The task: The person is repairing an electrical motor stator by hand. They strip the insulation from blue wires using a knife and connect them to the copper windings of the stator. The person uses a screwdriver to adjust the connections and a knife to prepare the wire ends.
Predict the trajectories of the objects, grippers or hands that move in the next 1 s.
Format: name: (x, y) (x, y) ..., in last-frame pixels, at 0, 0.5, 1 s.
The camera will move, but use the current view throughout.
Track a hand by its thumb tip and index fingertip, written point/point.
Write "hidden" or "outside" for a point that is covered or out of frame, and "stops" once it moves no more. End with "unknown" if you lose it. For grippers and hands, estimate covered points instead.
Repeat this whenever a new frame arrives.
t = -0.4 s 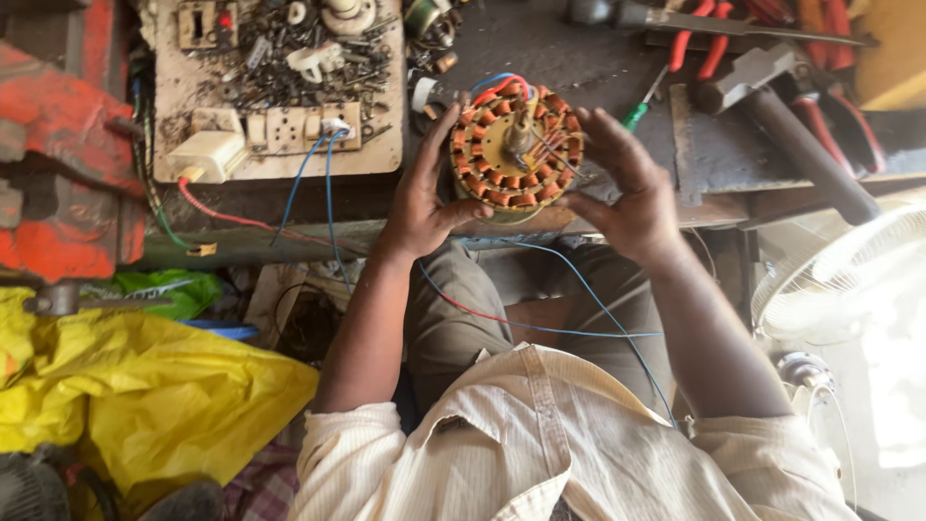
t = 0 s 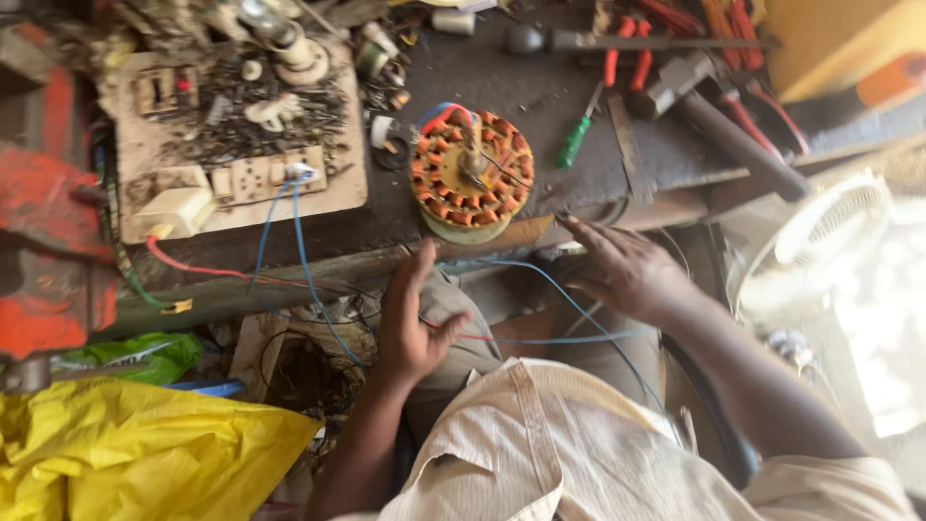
long blue wire with red section: (557, 340) (557, 340) (565, 316)
left hand: (472, 314)/(426, 252) (537, 352)/(546, 299) (571, 326)/(550, 319)
right hand: (576, 288)/(575, 219) (713, 363)/(721, 308) (774, 411)/(787, 354)

